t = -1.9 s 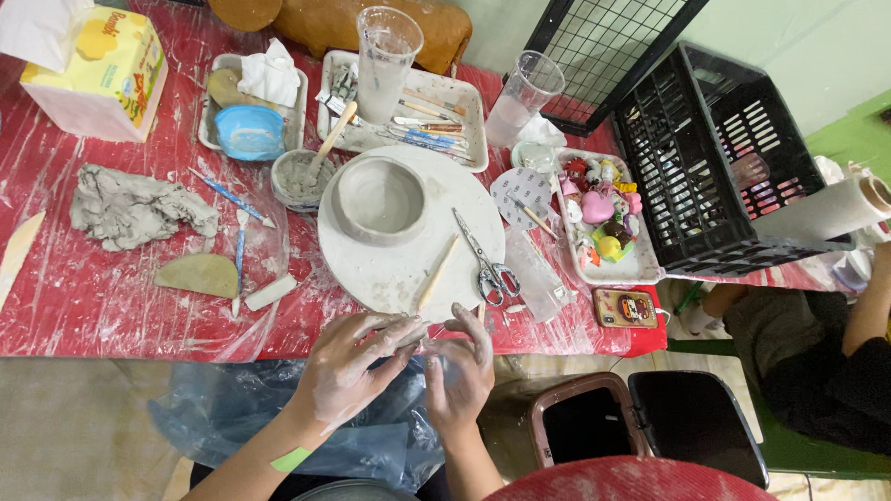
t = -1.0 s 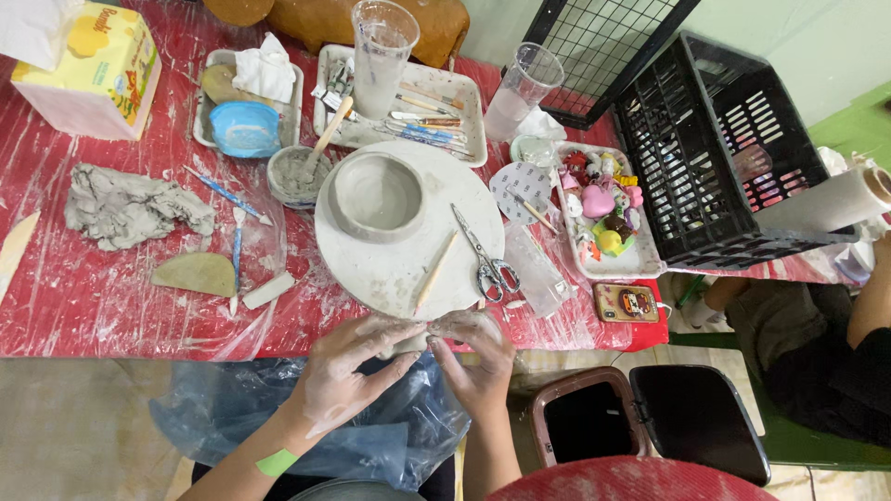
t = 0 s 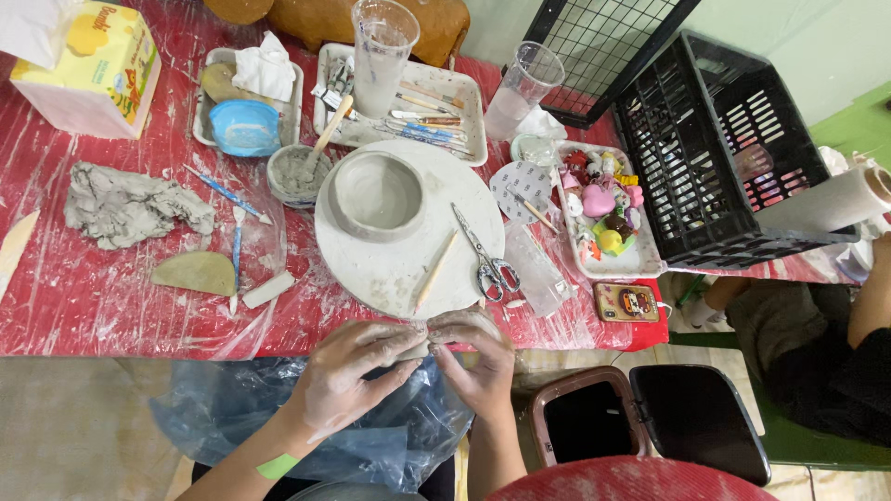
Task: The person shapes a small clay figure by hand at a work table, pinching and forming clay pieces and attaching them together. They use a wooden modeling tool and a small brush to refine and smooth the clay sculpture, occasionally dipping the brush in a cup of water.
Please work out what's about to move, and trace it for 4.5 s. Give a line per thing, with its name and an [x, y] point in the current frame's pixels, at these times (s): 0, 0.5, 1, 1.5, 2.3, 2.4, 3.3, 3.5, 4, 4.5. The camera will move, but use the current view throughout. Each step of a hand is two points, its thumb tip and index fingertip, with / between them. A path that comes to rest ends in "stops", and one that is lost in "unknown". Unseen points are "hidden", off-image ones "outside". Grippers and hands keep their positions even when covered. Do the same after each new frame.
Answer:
left hand: [411, 366]/[417, 331] [411, 366]/[415, 327] [408, 364]/[414, 328] [405, 360]/[417, 336] [399, 373]/[415, 354] [398, 372]/[413, 353] [393, 354]/[404, 341] [397, 346]/[395, 325] [408, 368]/[407, 325] [409, 374]/[409, 332]
right hand: [434, 345]/[439, 335] [436, 347]/[439, 336] [448, 349]/[447, 328] [435, 357]/[437, 340] [418, 357]/[434, 355] [420, 358]/[431, 360] [428, 360]/[435, 346] [440, 357]/[444, 343] [428, 351]/[433, 335] [430, 353]/[434, 337]

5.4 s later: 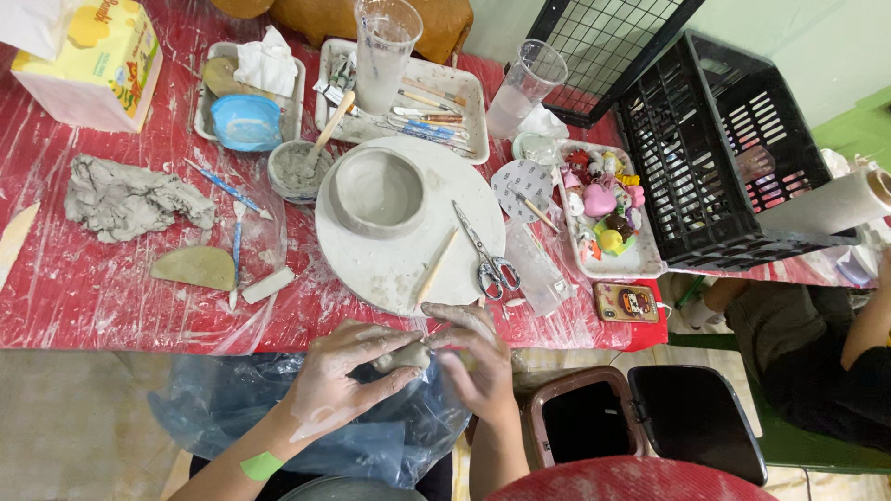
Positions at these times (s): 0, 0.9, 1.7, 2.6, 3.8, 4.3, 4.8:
right hand: [437, 353]/[439, 337] [437, 353]/[437, 341] [431, 350]/[433, 337] [437, 354]/[442, 334] [431, 375]/[435, 352] [439, 375]/[442, 348] [446, 342]/[446, 332]

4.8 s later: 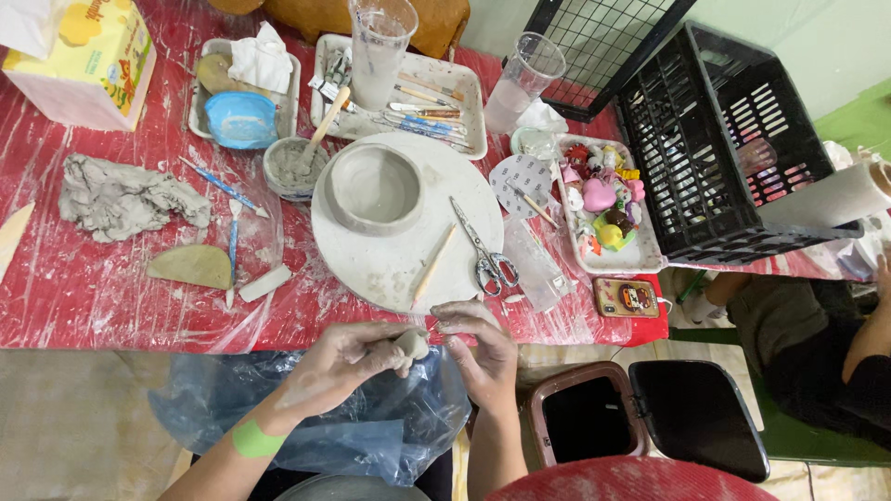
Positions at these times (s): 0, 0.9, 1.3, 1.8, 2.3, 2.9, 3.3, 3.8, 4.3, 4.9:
small gray clay figure: [408, 348] [398, 342] [398, 342] [407, 329] [411, 327] [403, 335] [401, 328] [396, 326] [391, 323] [391, 292]
left hand: [401, 355]/[418, 336] [407, 358]/[413, 321] [406, 357]/[409, 321] [394, 346]/[399, 326] [389, 347]/[396, 325] [383, 342]/[401, 323] [390, 355]/[406, 338] [391, 340]/[369, 287] [387, 340]/[404, 315] [391, 314]/[396, 271]
right hand: [445, 339]/[445, 329] [432, 345]/[435, 330] [434, 347]/[433, 326] [426, 340]/[442, 320] [411, 352]/[431, 319] [419, 358]/[424, 331] [416, 343]/[423, 337] [412, 347]/[426, 315] [400, 352]/[416, 328] [434, 327]/[439, 312]

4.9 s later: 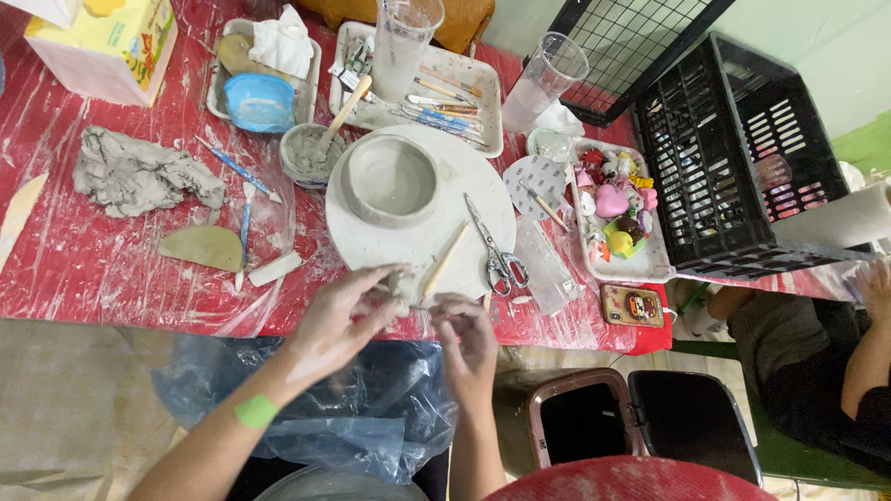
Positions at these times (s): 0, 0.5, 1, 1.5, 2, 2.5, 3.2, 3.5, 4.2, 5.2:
small gray clay figure: [401, 287] [399, 264] [400, 268] [398, 266] [387, 271] [380, 294] [392, 332] [396, 333] [398, 337] [404, 346]
wooden modeling tool: [445, 257] [445, 257] [445, 257] [445, 257] [445, 257] [445, 257] [451, 318] [452, 315] [454, 311] [461, 308]
left hand: [400, 308]/[406, 265] [394, 272]/[403, 234] [381, 284]/[393, 252] [385, 290]/[392, 252] [386, 290]/[388, 258] [370, 324]/[377, 289] [392, 361]/[401, 319] [397, 365]/[405, 321] [399, 368]/[410, 337] [400, 377]/[415, 352]
right hand: [441, 324]/[447, 309] [444, 300]/[450, 287] [448, 300]/[450, 289] [449, 296]/[452, 287] [450, 302]/[454, 290] [441, 294]/[442, 275] [480, 309]/[478, 291] [478, 304]/[477, 286] [479, 297]/[477, 280] [480, 293]/[475, 273]

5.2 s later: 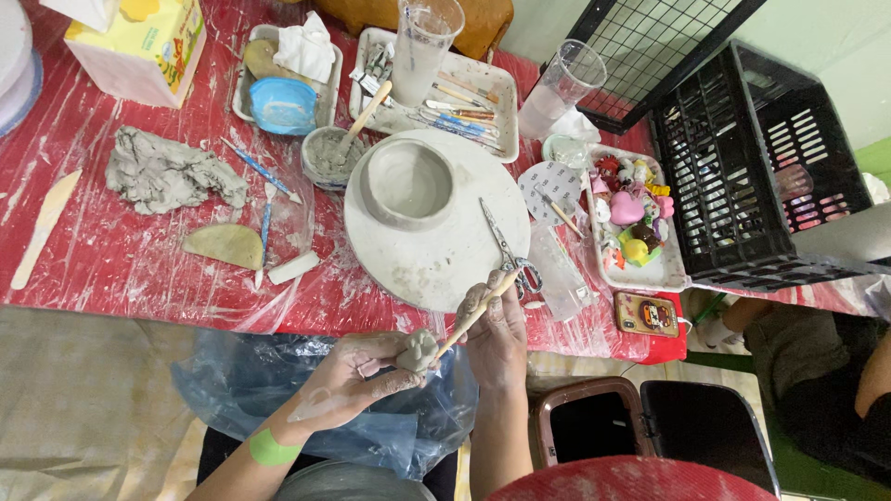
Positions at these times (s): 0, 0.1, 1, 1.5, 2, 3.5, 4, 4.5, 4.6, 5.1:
small gray clay figure: [418, 349] [420, 354] [421, 351] [411, 342] [409, 328] [410, 328] stops
wooden modeling tool: [476, 313] [474, 319] [483, 322] [479, 367] [499, 340] [498, 346] [472, 344] [474, 354] [474, 355] [469, 378]
left hand: [413, 380]/[428, 356] [415, 384]/[430, 361] [416, 383]/[430, 347] [411, 373]/[422, 333] [406, 357]/[419, 327] [406, 354]/[412, 317] [409, 355]/[414, 320] stops
right hand: [494, 299]/[490, 279] [492, 297]/[487, 281] [518, 293]/[499, 293] [463, 359]/[452, 349] [484, 333]/[475, 318] [502, 325]/[484, 327] [449, 344]/[444, 335] [429, 353]/[443, 340] [431, 356]/[444, 340] [433, 355]/[446, 350]

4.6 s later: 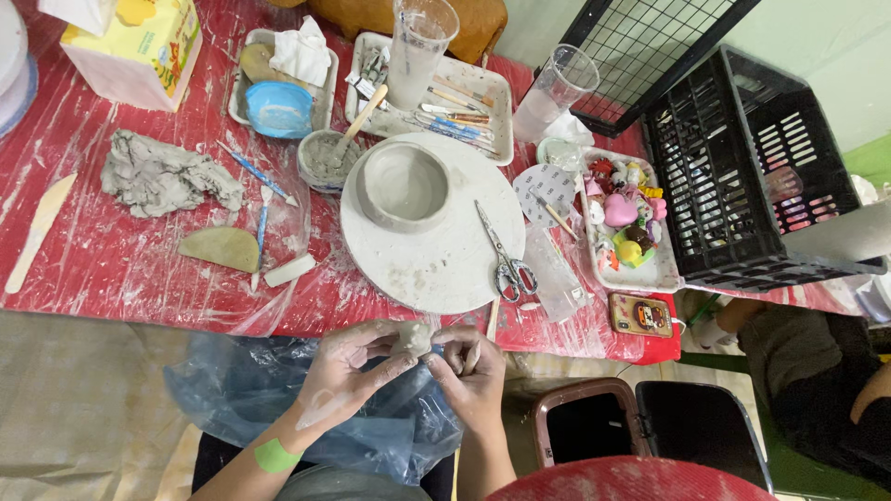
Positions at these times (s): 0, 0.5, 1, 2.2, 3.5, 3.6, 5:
small gray clay figure: [412, 338] [411, 335] [406, 333] [402, 334] [389, 345] stops
wooden modeling tool: [471, 356] [466, 379] [469, 388] [470, 373] [466, 375] [463, 372] [509, 345]
left hand: [409, 364]/[415, 330] [407, 360]/[411, 327] [404, 357]/[406, 326] [393, 350]/[410, 340] [397, 366]/[407, 330] stops
right hand: [427, 358]/[440, 341] [429, 357]/[442, 352] [435, 364]/[445, 340] [432, 353]/[437, 334] [473, 385]/[476, 374] [470, 381]/[472, 371] [512, 362]/[503, 350]

